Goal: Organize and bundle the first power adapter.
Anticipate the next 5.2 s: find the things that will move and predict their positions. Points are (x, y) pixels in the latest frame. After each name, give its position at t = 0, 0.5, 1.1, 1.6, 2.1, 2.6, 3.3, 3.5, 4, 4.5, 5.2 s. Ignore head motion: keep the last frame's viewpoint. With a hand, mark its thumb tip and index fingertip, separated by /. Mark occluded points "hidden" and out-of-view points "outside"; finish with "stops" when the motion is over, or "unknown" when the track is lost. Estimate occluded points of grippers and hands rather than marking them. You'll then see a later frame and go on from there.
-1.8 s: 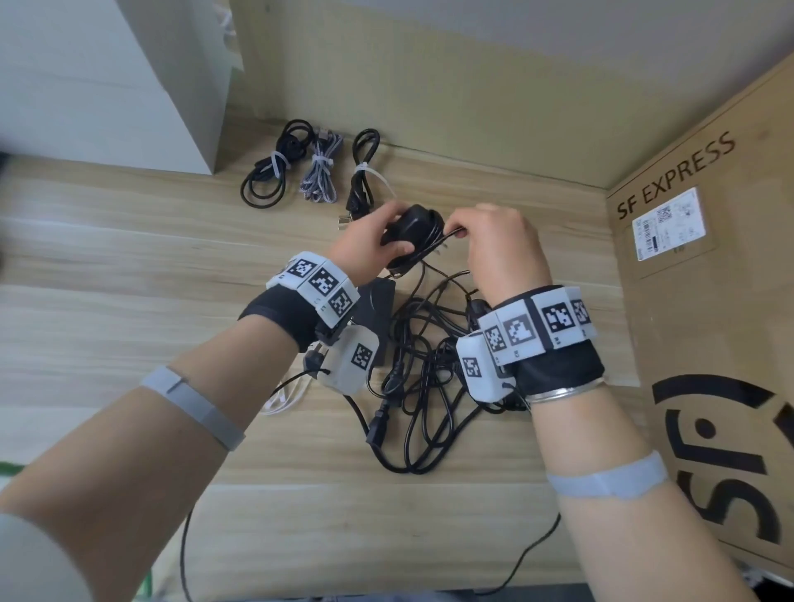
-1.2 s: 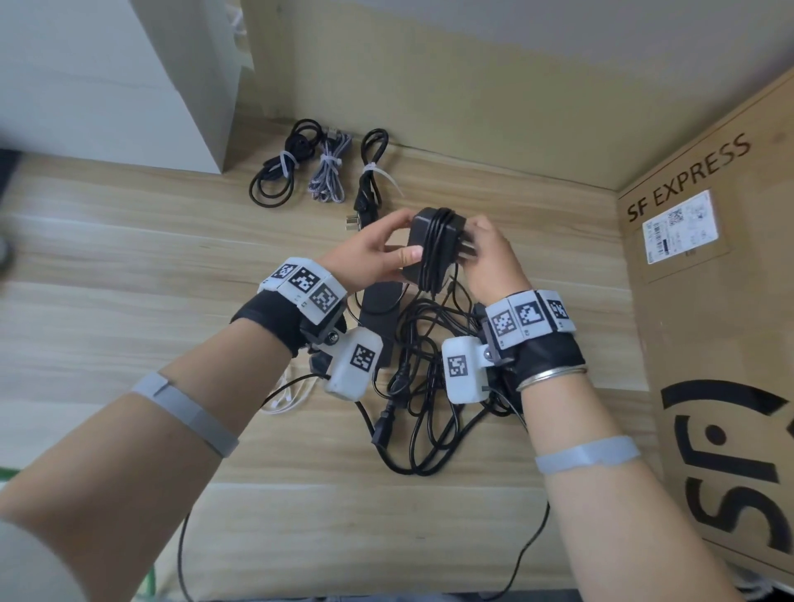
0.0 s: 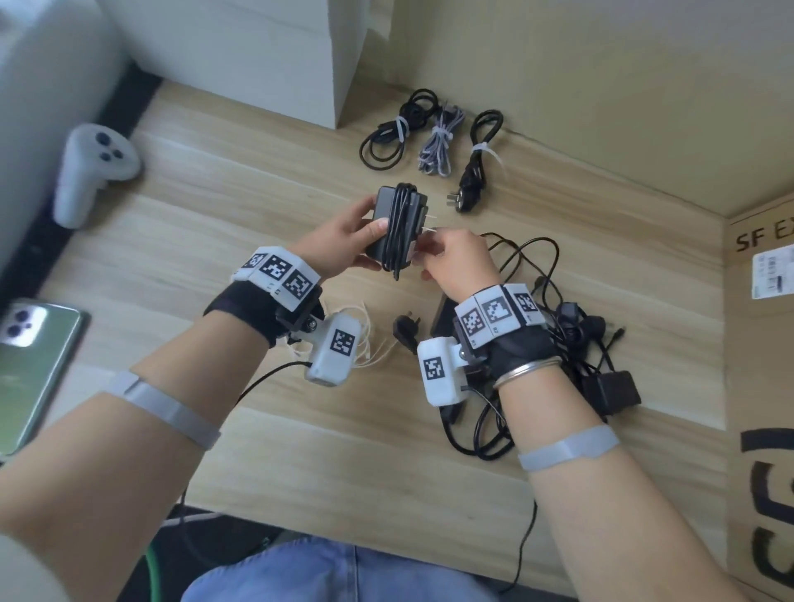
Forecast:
black plug-in power adapter with cord: (398, 226) (358, 238) (373, 223) (406, 235) (420, 240) (413, 258) (410, 265) (408, 263) (407, 262) (408, 263) (410, 268)
white cable tie: hidden (358, 320) (386, 287) (431, 255) (447, 252) (442, 246) (419, 243) (420, 243) (415, 244) (417, 245) (419, 251)
left hand: (386, 221)/(393, 200) (345, 232)/(354, 216) (362, 218)/(370, 207) (399, 224)/(404, 230) (413, 229)/(420, 230) (416, 249)/(406, 241) (414, 256)/(422, 196) (391, 241)/(409, 238) (404, 241)/(404, 242) (402, 243)/(404, 243) (407, 249)/(408, 251)
right hand: (417, 254)/(405, 254) (357, 305)/(367, 301) (405, 274)/(400, 281) (434, 248)/(427, 258) (448, 265)/(442, 249) (440, 244)/(436, 255) (418, 245)/(417, 246) (419, 246)/(418, 247) (418, 248)/(419, 248) stops

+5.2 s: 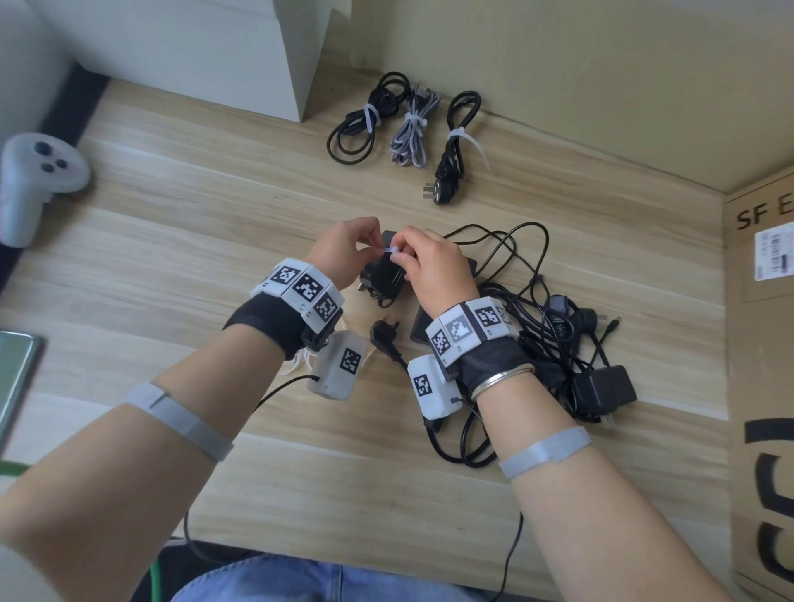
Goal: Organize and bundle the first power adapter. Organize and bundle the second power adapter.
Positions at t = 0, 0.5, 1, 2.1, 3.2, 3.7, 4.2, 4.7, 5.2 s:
black plug-in power adapter with cord: (383, 269) (386, 270) (398, 270) (440, 242) (529, 134) (510, 133) (500, 139) (514, 136) (519, 134)
white cable tie: (391, 251) (399, 255) (393, 249) (442, 218) (528, 121) (509, 127) (499, 134) (512, 128) (517, 131)
left hand: (379, 249)/(378, 252) (387, 258)/(393, 248) (407, 262)/(409, 248) (452, 225)/(451, 220) (530, 152)/(516, 116) (492, 145)/(498, 113) (487, 140)/(491, 105) (510, 133)/(518, 96) (529, 180)/(538, 143)
right hand: (393, 252)/(394, 248) (385, 254)/(404, 254) (405, 248)/(408, 272) (450, 217)/(455, 238) (539, 132)/(538, 131) (513, 146)/(526, 128) (513, 156)/(519, 132) (541, 155)/(532, 143) (551, 204)/(539, 192)

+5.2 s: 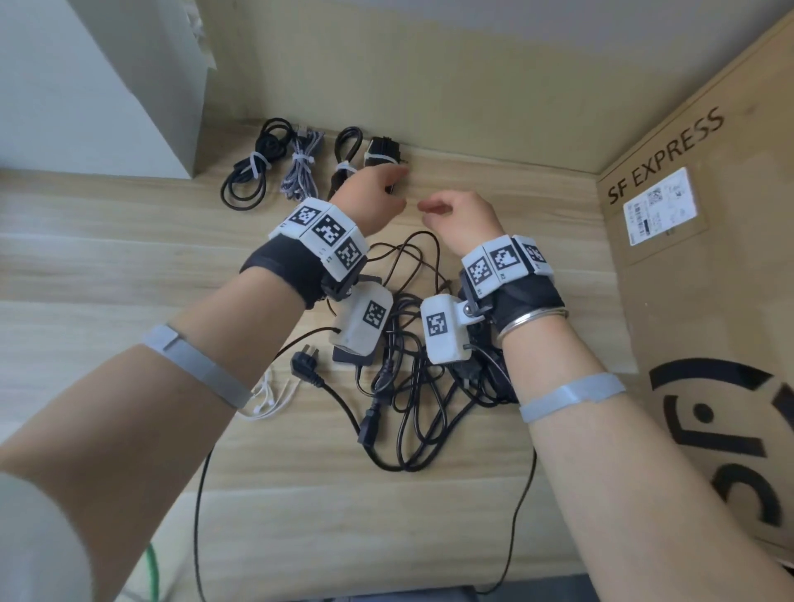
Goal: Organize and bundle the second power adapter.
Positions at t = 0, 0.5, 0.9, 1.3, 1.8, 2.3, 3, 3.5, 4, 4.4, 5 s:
left hand: (398, 198)/(403, 164) (388, 235)/(399, 209) (373, 246)/(388, 232) (390, 208)/(398, 225) (387, 234)/(380, 223) (353, 178)/(369, 198) (366, 201)/(342, 208) (395, 233)/(384, 204) (401, 227)/(393, 231) (392, 212)/(391, 217) (396, 207)/(396, 220)
right hand: (425, 216)/(415, 206) (404, 275)/(397, 271) (365, 352)/(373, 340) (414, 228)/(405, 226) (398, 204)/(393, 199) (346, 275)/(343, 270) (402, 196)/(407, 228) (401, 221)/(387, 224) (388, 222)/(397, 207) (391, 268)/(396, 252) (386, 258)/(394, 279)

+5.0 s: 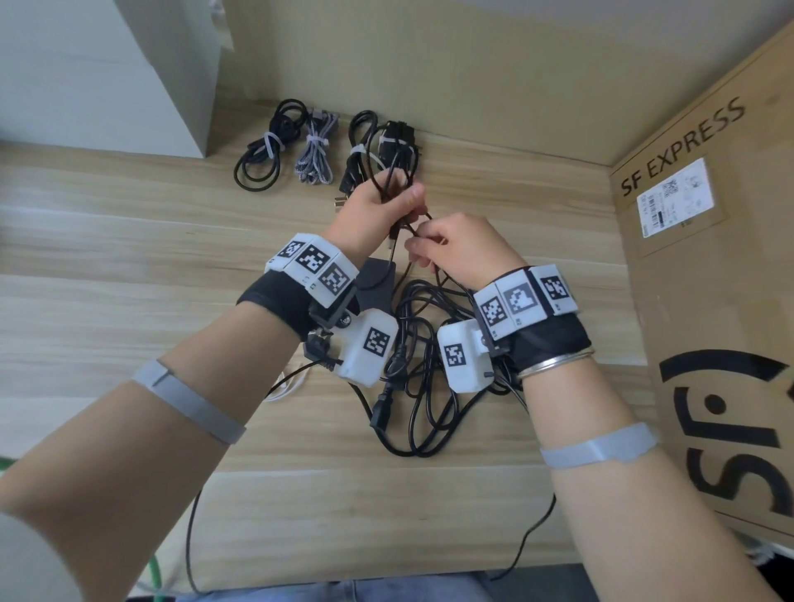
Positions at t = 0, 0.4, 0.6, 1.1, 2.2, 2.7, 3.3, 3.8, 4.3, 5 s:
larger black power adapter with cord: hidden hidden hidden hidden hidden (456, 289) (413, 263) (425, 246) (430, 235) (463, 214)
left hand: (418, 187)/(418, 200) (371, 155)/(374, 184) (383, 167)/(376, 185) (423, 236)/(420, 252) (362, 168)/(363, 193) (428, 239)/(413, 244) (401, 224)/(411, 239) (387, 217)/(386, 223) (407, 245)/(408, 185) (420, 270)/(409, 282)
right hand: (407, 240)/(414, 261) (416, 284)/(414, 278) (436, 277)/(428, 282) (431, 234)/(437, 217) (419, 263)/(424, 274) (426, 238)/(420, 238) (400, 291)/(415, 240) (407, 271)/(425, 218) (425, 217)/(430, 211) (461, 195)/(472, 200)

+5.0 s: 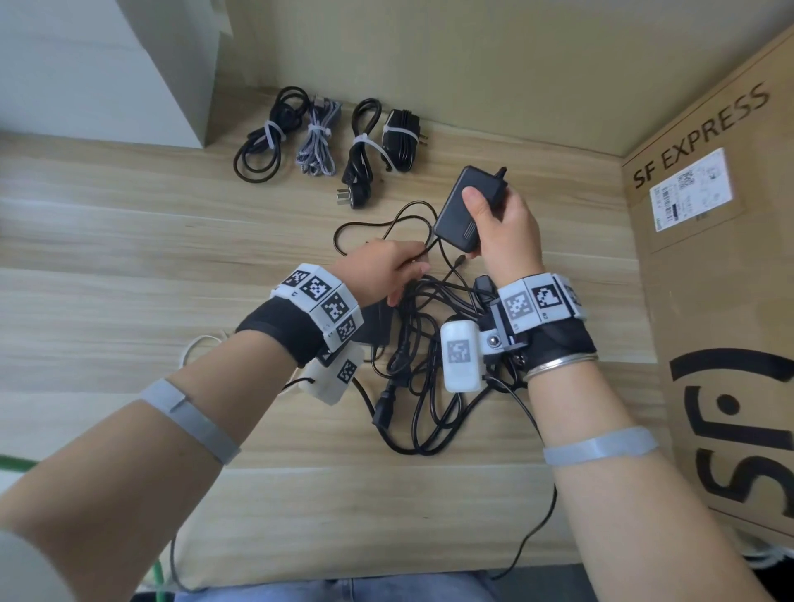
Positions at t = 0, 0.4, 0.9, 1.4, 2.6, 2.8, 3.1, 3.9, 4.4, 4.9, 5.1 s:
larger black power adapter with cord: (470, 207) (444, 245) (429, 278) (449, 223) (423, 280) (428, 260) (453, 207) (440, 258) (441, 242) (489, 192) (466, 214)
left hand: (425, 265)/(414, 278) (438, 267)/(425, 261) (433, 226)/(427, 230) (415, 240)/(417, 252) (428, 213)/(417, 228) (413, 210)/(415, 236) (419, 239)/(425, 249) (449, 246)/(426, 232) (415, 211)/(416, 231) (440, 256)/(437, 267) (449, 244)/(434, 246)
right hand: (468, 187)/(480, 193) (429, 248)/(441, 237) (429, 270)/(419, 257) (455, 218)/(451, 204) (430, 270)/(414, 259) (432, 248)/(420, 239) (460, 201)/(455, 190) (441, 250)/(437, 236) (449, 228)/(434, 219) (487, 187)/(497, 180) (466, 208)/(475, 192)

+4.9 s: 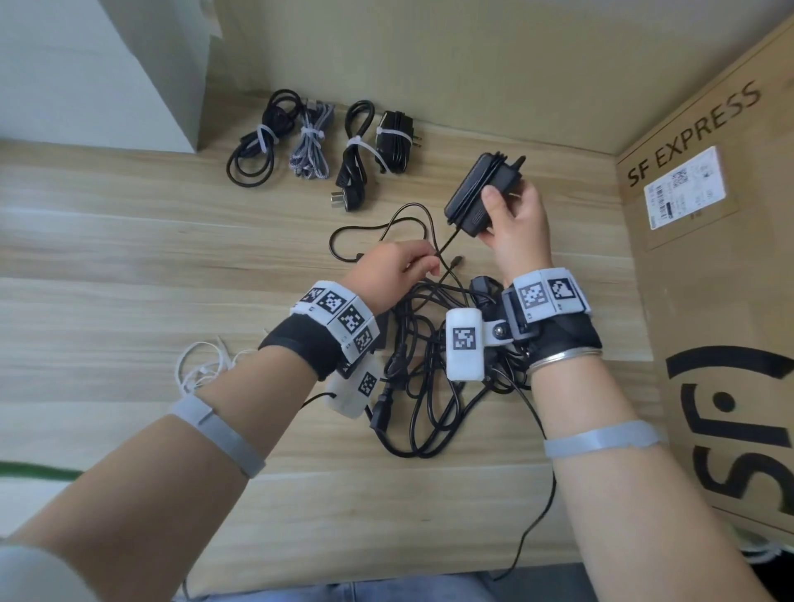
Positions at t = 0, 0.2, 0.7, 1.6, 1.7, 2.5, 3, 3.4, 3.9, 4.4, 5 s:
larger black power adapter with cord: (483, 194) (460, 217) (408, 244) (255, 277) (239, 281) (200, 293) (224, 271) (254, 273) (279, 294) (293, 281) (300, 289)
white cable tie: hidden hidden hidden hidden hidden (255, 346) (288, 288) (311, 263) (316, 256) (322, 250) (310, 276)
left hand: (434, 259)/(432, 270) (443, 247)/(429, 249) (416, 247)/(377, 205) (257, 259)/(250, 246) (245, 264)/(237, 249) (209, 273)/(200, 263) (230, 250)/(223, 241) (258, 266)/(266, 246) (277, 289)/(304, 269) (297, 272)/(300, 259) (319, 283)/(281, 264)
right hand: (481, 189)/(491, 182) (460, 210)/(469, 194) (408, 235)/(397, 230) (284, 266)/(265, 272) (285, 284)/(260, 286) (247, 329)/(243, 331) (306, 275)/(291, 271) (311, 264)/(312, 285) (315, 280)/(326, 292) (327, 259)/(316, 267) (322, 282)/(319, 282)

